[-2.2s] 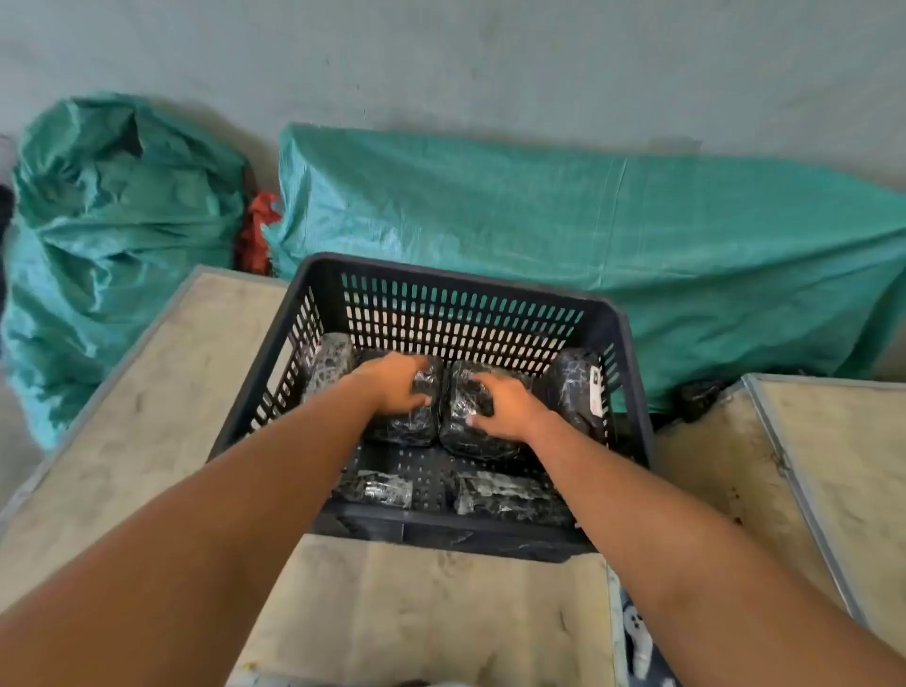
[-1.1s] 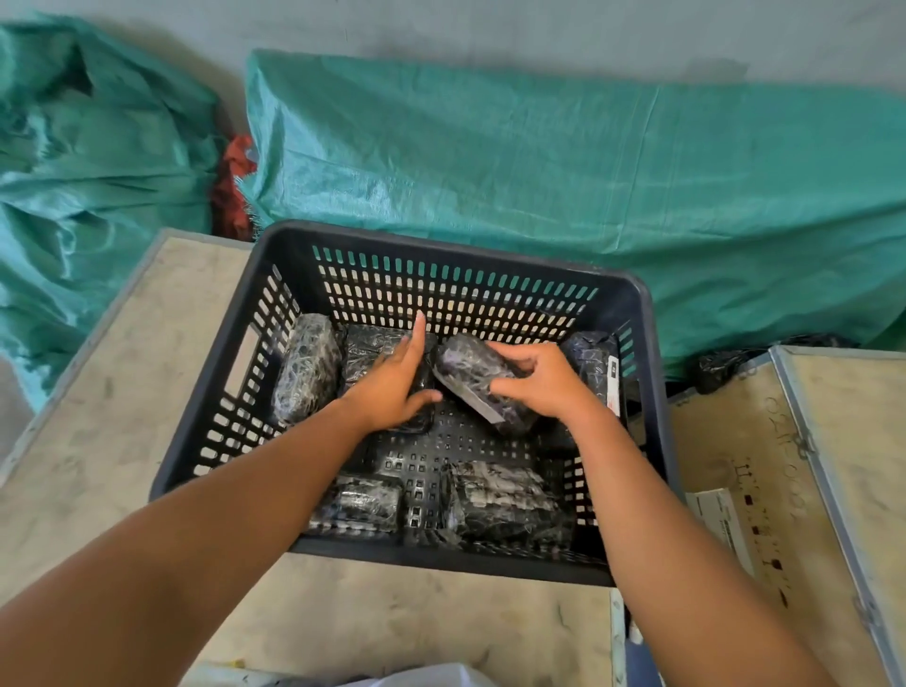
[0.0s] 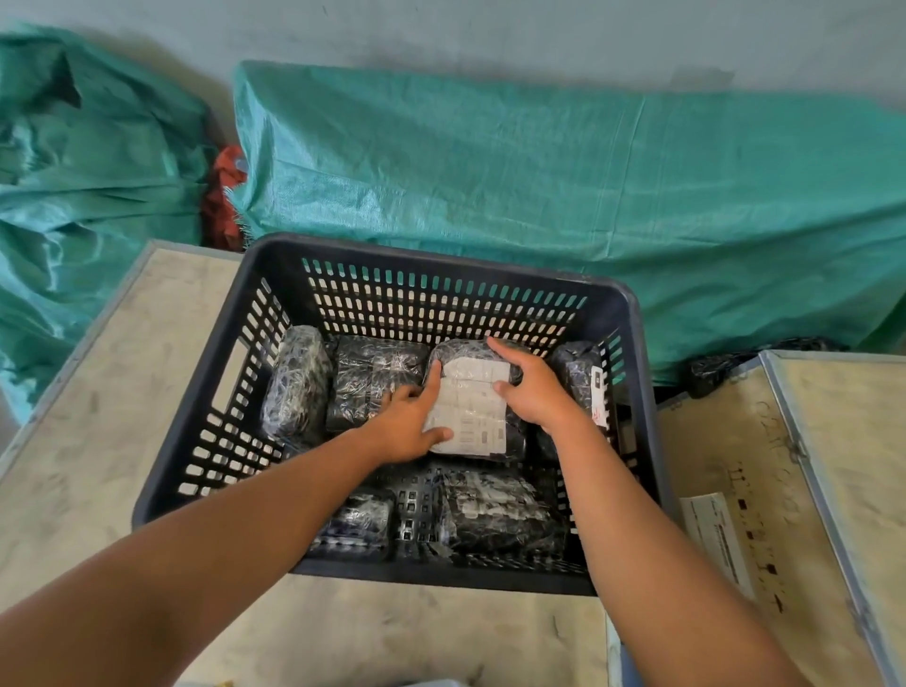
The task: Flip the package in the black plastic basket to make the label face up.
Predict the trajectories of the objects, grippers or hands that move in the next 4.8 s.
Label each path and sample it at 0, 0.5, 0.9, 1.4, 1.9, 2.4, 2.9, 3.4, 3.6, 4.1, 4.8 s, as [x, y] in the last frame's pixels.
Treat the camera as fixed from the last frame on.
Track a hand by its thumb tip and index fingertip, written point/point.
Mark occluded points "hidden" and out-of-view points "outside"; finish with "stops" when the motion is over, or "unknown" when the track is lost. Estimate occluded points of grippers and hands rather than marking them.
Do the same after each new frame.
black plastic-wrapped package with white label: [474, 401] [474, 401] [467, 418] stops
dark gray mailer package with red-printed label: [578, 385] [578, 385] [560, 403] [526, 414] [563, 385] [506, 392] [490, 385] [479, 392] [477, 392] [476, 388] [472, 439]
left hand: [451, 432]/[434, 359] [439, 436]/[434, 378] [437, 440]/[434, 378] [452, 466]/[468, 408] [533, 473]/[539, 359] [457, 343]/[439, 250] [443, 353]/[472, 327] [462, 416]/[454, 356] [465, 420]/[450, 359] [468, 424]/[450, 360] [437, 469]/[464, 456]
right hand: [495, 386]/[488, 336] [472, 433]/[481, 384] [528, 398]/[563, 348] [510, 406]/[532, 360] [559, 362]/[565, 349] [554, 359]/[592, 310] [512, 363]/[530, 315] [483, 410]/[508, 346] [484, 411]/[507, 349] [487, 410]/[507, 354] [525, 551]/[515, 508]

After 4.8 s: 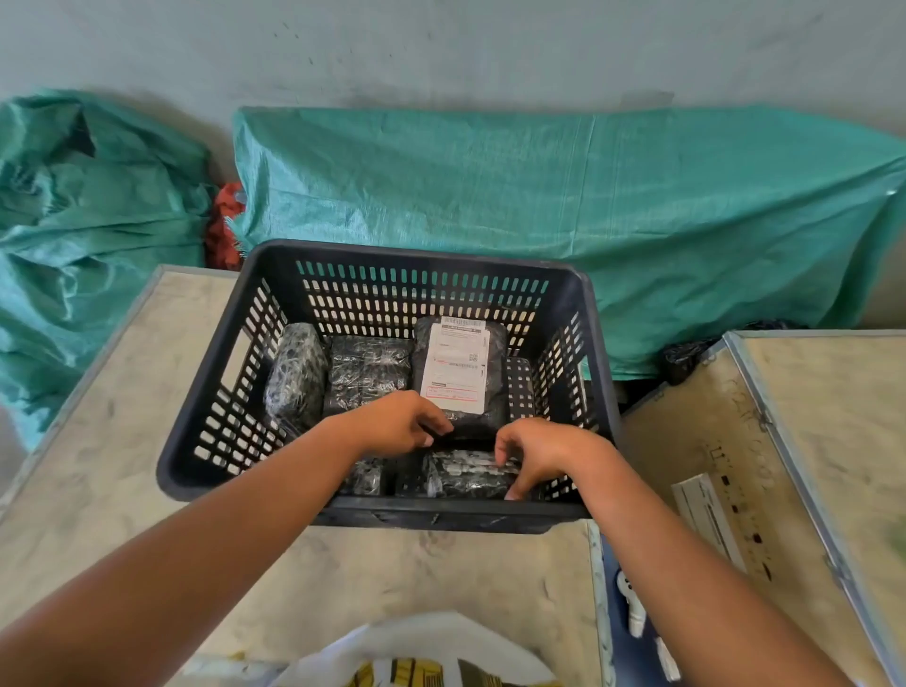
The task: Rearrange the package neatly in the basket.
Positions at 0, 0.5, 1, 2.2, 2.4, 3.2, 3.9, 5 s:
black plastic-wrapped package with white label: [471, 475] [471, 452] [453, 401] [465, 359] [466, 358] [457, 361] [479, 364] [479, 364]
black plastic-wrapped package with white label: [368, 375] [368, 375] [368, 375] [368, 375] [368, 375] [368, 375] [370, 377] [362, 355]
left hand: [425, 439]/[448, 427] [438, 479]/[464, 421] [416, 373]/[418, 360] [441, 394]/[429, 330] [442, 393]/[431, 331] [325, 358]/[317, 294] [236, 385]/[233, 333] [234, 368]/[236, 327]
right hand: [506, 503]/[495, 468] [497, 468]/[482, 430] [485, 385]/[489, 351] [470, 379]/[499, 326] [472, 374]/[499, 326] [443, 352]/[454, 315] [366, 440]/[336, 376] [374, 330]/[355, 285]

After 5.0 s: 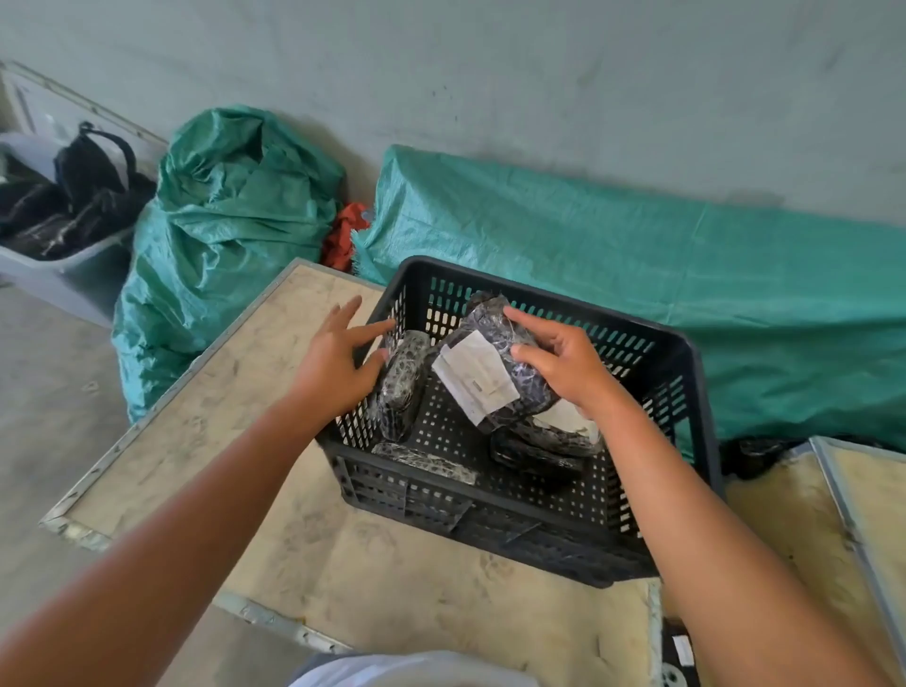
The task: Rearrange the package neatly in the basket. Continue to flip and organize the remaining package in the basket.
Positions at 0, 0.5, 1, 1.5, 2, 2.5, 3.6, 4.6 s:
black plastic-wrapped package with white label: [493, 367] [510, 370] [471, 360] [464, 376] [467, 388] [466, 391] [460, 404] [460, 404]
left hand: [385, 353]/[394, 320] [462, 350]/[481, 326] [442, 355]/[448, 322] [448, 407]/[446, 344] [439, 403]/[447, 359] [435, 412]/[432, 384] [372, 379]/[369, 326] [357, 383]/[365, 334]
right hand: [509, 348]/[503, 306] [536, 324]/[518, 292] [484, 373]/[499, 327] [477, 395]/[485, 341] [478, 398]/[485, 362] [487, 406]/[487, 371] [417, 363]/[423, 338] [398, 394]/[421, 356]

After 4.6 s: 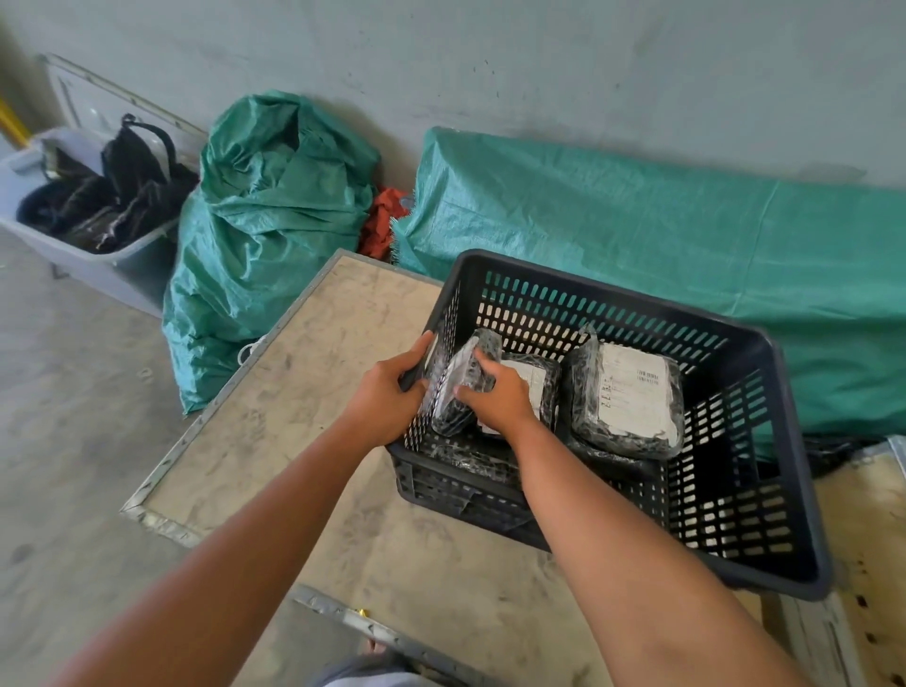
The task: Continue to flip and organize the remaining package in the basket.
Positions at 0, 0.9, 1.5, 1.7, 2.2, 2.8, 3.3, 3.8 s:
gray bubble-wrapped package with white label: [466, 381] [570, 379] [622, 343] [588, 320] [547, 358] [537, 365] [536, 363] [545, 386]
left hand: [420, 384]/[427, 334] [440, 376]/[436, 321] [536, 330]/[555, 305] [519, 327]/[533, 300] [498, 380]/[516, 335] [496, 404]/[495, 345] [497, 402]/[497, 345] [504, 389]/[509, 338]
right hand: [457, 394]/[478, 354] [572, 360]/[568, 327] [639, 317]/[626, 281] [595, 321]/[621, 270] [539, 383]/[570, 330] [538, 397]/[557, 345] [542, 395]/[559, 346] [541, 397]/[549, 352]

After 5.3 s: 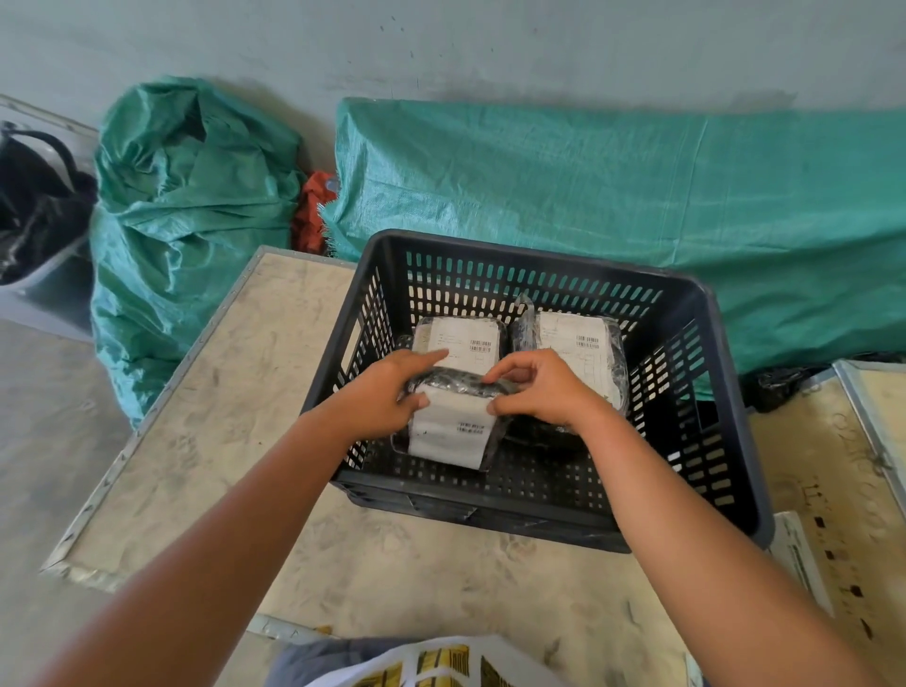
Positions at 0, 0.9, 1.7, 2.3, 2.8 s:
black plastic-wrapped package with white label: [454, 419] [458, 343] [466, 347] stops
left hand: [423, 399]/[442, 346] [422, 329]/[424, 278] [446, 354]/[440, 311] [458, 366]/[441, 314] [458, 367]/[446, 315]
right hand: [485, 412]/[481, 382] [487, 356]/[524, 285] [474, 360]/[492, 325] [477, 356]/[502, 321] [477, 356]/[501, 320]

